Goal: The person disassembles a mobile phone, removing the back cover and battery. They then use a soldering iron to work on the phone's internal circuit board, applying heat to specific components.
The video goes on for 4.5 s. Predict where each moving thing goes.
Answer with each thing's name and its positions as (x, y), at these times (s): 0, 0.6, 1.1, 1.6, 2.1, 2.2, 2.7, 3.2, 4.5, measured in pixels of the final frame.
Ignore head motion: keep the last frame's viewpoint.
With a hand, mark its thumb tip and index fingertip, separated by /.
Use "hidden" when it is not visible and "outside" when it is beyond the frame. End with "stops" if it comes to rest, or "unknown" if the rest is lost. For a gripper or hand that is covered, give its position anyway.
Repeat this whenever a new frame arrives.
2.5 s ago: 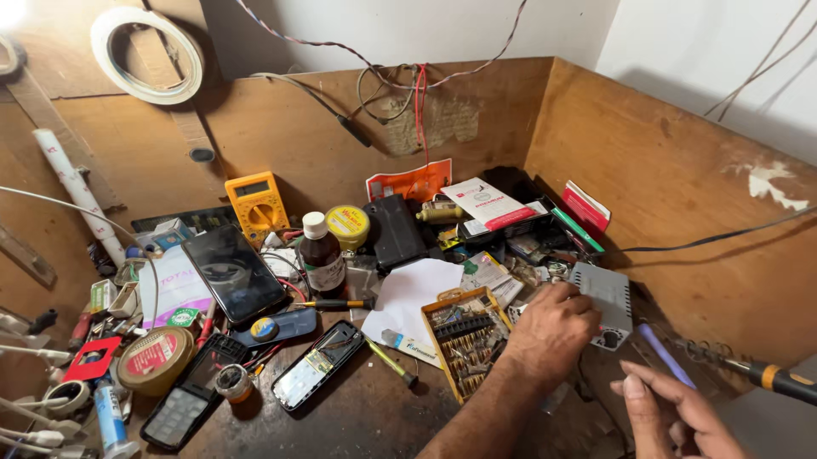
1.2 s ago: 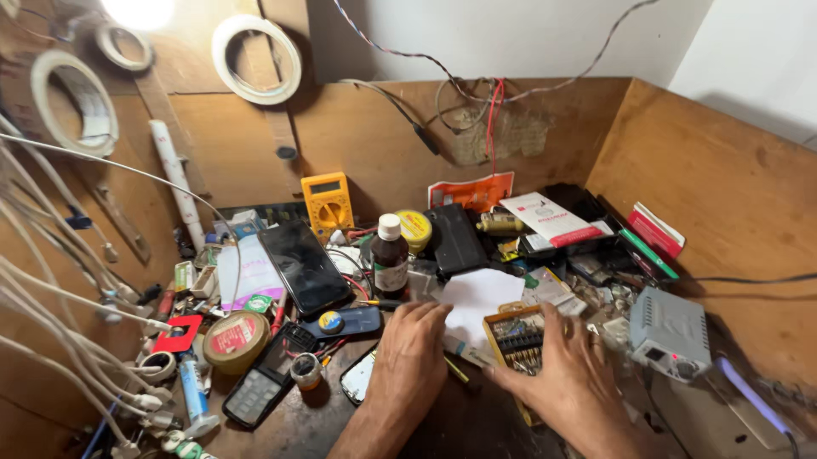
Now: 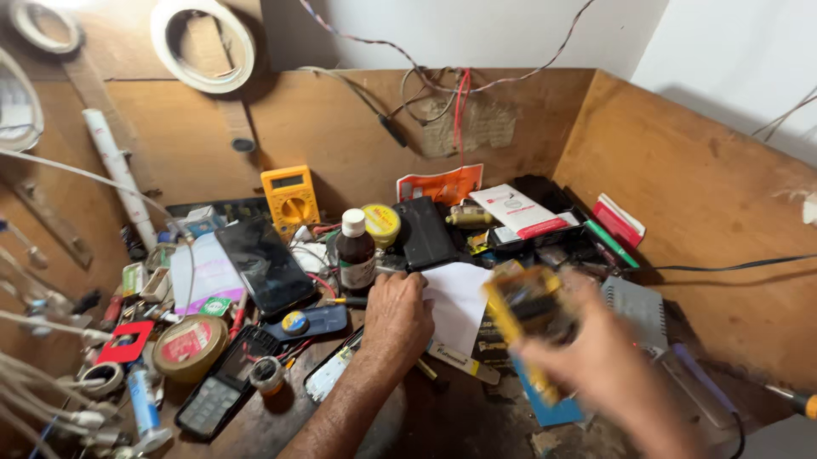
yellow screwdriver bit case: (534, 321) (494, 351) (510, 333) (547, 264) (516, 287) (501, 299) (485, 325) (471, 321) (450, 316)
white paper sheet: (456, 303) (467, 294) (440, 295) (429, 300) (422, 292) (419, 291) (413, 283) (410, 278) (405, 273)
left hand: (429, 302)/(421, 287) (446, 295)/(431, 269) (411, 273)/(406, 259) (399, 281)/(393, 259) (445, 283)/(453, 286) (444, 288)/(467, 296) (442, 304)/(454, 295) (422, 304)/(437, 294) (404, 300)/(416, 291)
right hand: (513, 347)/(558, 273) (481, 391)/(523, 298) (494, 363)/(540, 282) (530, 293)/(583, 225) (493, 317)/(545, 243) (477, 327)/(529, 247) (535, 303)/(554, 264) (556, 350)/(565, 340) (577, 336)/(581, 328)

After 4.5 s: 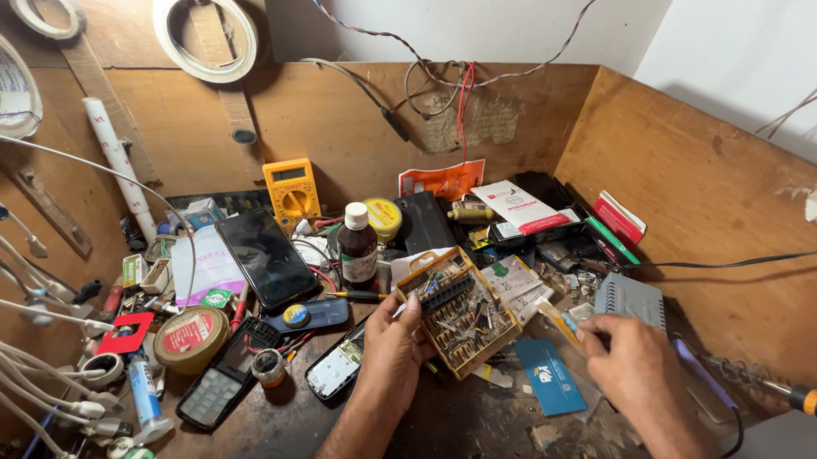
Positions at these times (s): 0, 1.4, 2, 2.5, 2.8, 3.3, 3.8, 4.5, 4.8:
yellow screwdriver bit case: (457, 311) (488, 321) (485, 321) (485, 325) (485, 327) (491, 328) (500, 326) (457, 306) (457, 306)
white paper sheet: (414, 268) (422, 275) (421, 276) (421, 280) (421, 286) (409, 289) stops
clear packet of small parts: (562, 323) (513, 302) (530, 319) (537, 298) (547, 279) (560, 271) (577, 251) (562, 258) (534, 277)
left hand: (413, 294)/(424, 286) (444, 299)/(456, 290) (437, 300)/(452, 294) (444, 304)/(448, 302) (455, 308)/(451, 303) (466, 313)/(438, 295) (483, 312)/(456, 280) (543, 327)/(539, 317) (513, 333)/(513, 326)
right hand: (583, 334)/(587, 326) (555, 290)/(554, 283) (552, 316)/(547, 301) (561, 275)/(557, 274) (573, 261)/(569, 260) (587, 253)/(582, 253) (611, 236)/(604, 231) (603, 246)/(593, 241) (572, 265)/(562, 261)

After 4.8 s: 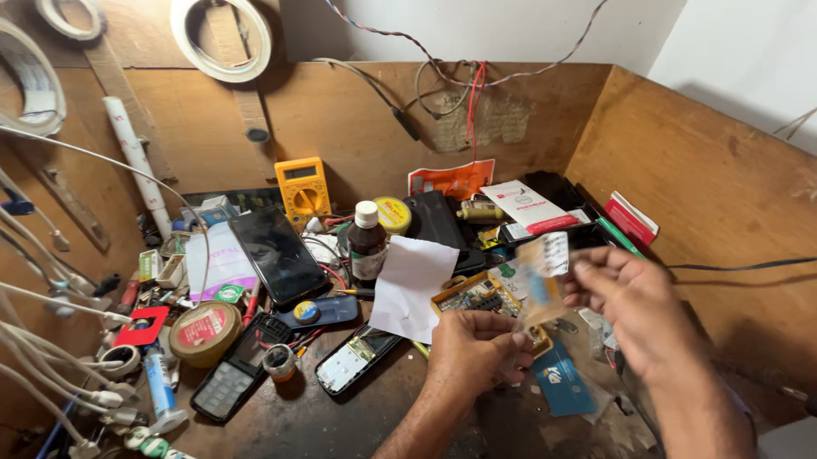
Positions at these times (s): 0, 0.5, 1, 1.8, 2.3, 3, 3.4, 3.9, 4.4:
yellow screwdriver bit case: (480, 306) (480, 306) (480, 306) (504, 318) (502, 333) stops
white paper sheet: (411, 288) (411, 288) (411, 288) (411, 288) (411, 288) (411, 288) (420, 281) (431, 289) (496, 274)
clear packet of small parts: (541, 278) (506, 324) (482, 291) (496, 317) (503, 318) (492, 323) (485, 332) stops
white and green flat box: (508, 275) (508, 275) (508, 275) (508, 275) (527, 271) (534, 275) (522, 279) (502, 297) (502, 297)
left hand: (520, 334)/(520, 327) (486, 333)/(498, 305) (495, 299)/(479, 289) (480, 312)/(455, 301) (476, 321)/(462, 309) (471, 327)/(452, 307) (433, 320)/(413, 301) (408, 320)/(411, 294) (466, 279)/(463, 251)
right hand: (580, 266)/(570, 262) (531, 311)/(526, 306) (512, 307)/(504, 289) (497, 341)/(537, 295) (519, 277)/(542, 272) (548, 265)/(553, 272) (541, 271)/(562, 256) (489, 275)/(503, 261) (514, 249)/(515, 240)

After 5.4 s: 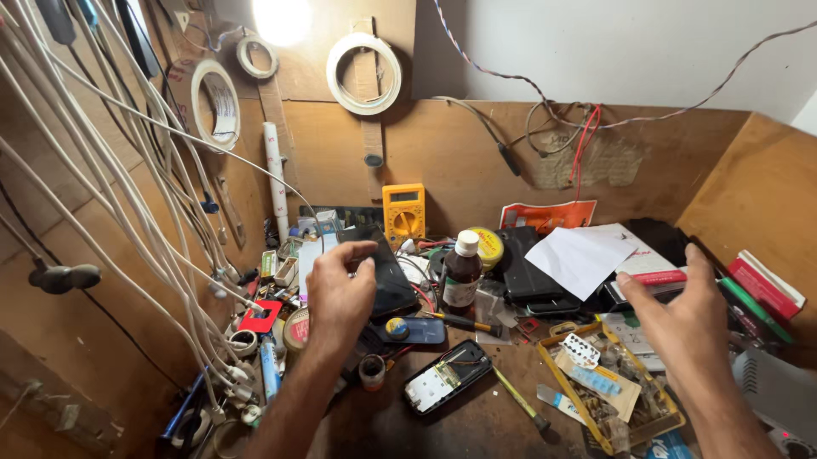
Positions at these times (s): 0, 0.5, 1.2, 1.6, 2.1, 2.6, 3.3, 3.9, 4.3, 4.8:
black smartphone: (383, 270) (360, 251) (361, 254) (357, 239) (357, 240) (347, 243) (333, 253) stops
left hand: (367, 261)/(369, 246) (410, 295)/(388, 272) (420, 303)/(391, 263) (411, 307)/(386, 265) (380, 296)/(375, 268) (343, 287)/(348, 264) (365, 284)/(355, 259) (364, 269)/(366, 259) (444, 388)/(437, 363) (452, 410)/(427, 350)
right hand: (622, 284)/(694, 254) (522, 360)/(546, 315) (501, 390)/(513, 357) (508, 391)/(516, 360) (505, 393)/(514, 361) (504, 394)/(512, 361) (502, 397)/(508, 366) (501, 397)/(506, 365) (515, 390)/(521, 361) (519, 377)/(522, 354)

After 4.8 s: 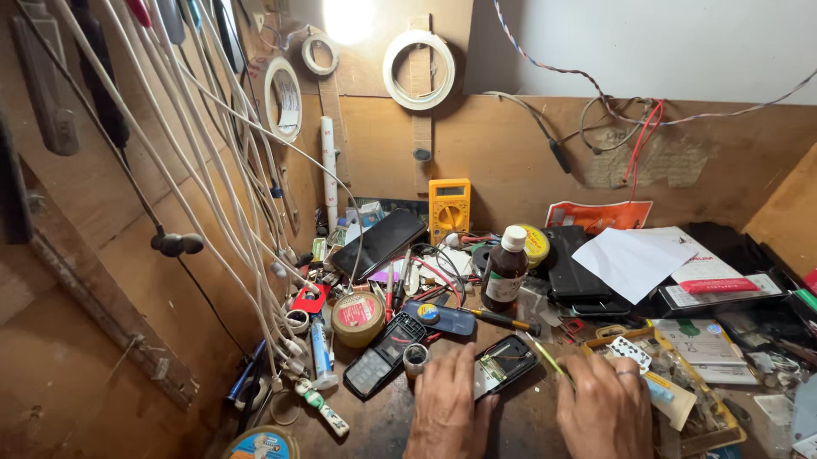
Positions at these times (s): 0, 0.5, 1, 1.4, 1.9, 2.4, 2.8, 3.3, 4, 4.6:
left hand: (490, 404)/(467, 342) (497, 402)/(459, 341) (490, 382)/(462, 346) (483, 378)/(470, 358) (701, 441)/(733, 379) outside/(770, 439) outside/(768, 441) outside/(761, 443) outside/(749, 439) outside/(726, 411)
right hand: (561, 378)/(564, 356) (556, 367)/(567, 341) (537, 379)/(545, 366) (553, 389)/(557, 374) (761, 426)/(776, 408) outside outside outside outside outside

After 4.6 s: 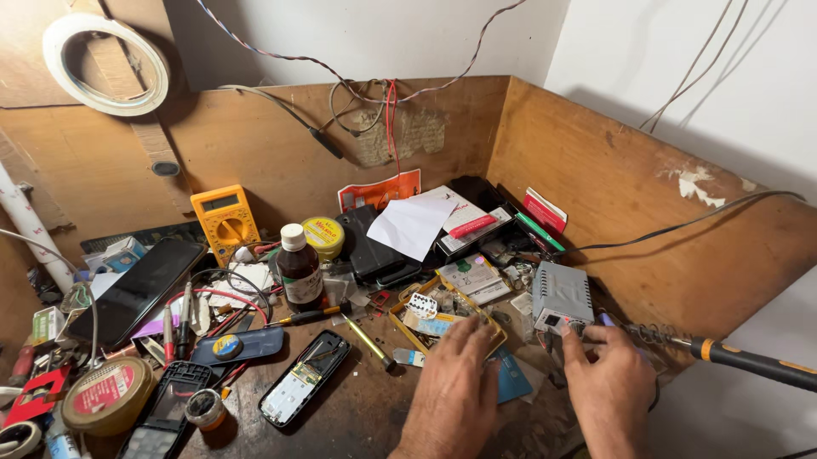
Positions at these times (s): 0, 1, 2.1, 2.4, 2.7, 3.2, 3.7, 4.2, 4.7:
purple soldering iron: (609, 324) (616, 336) (329, 363) (329, 419) (320, 398) (328, 367) (379, 365) (371, 387) (363, 407)
left hand: (495, 366)/(487, 326) (414, 317)/(399, 261) (375, 363)/(393, 365) (355, 397)/(361, 394) (351, 373)/(361, 370) (359, 349)/(367, 345) (301, 399)/(278, 353) (298, 398)/(270, 354) (294, 397)/(266, 354)
right hand: (566, 330)/(591, 329) (612, 336)/(634, 331) (386, 395)/(393, 384) (407, 372)/(414, 364) (430, 386)/(435, 356) (381, 363)/(377, 329) (392, 344)/(390, 345) (380, 363)/(376, 353) (364, 378)/(368, 366)

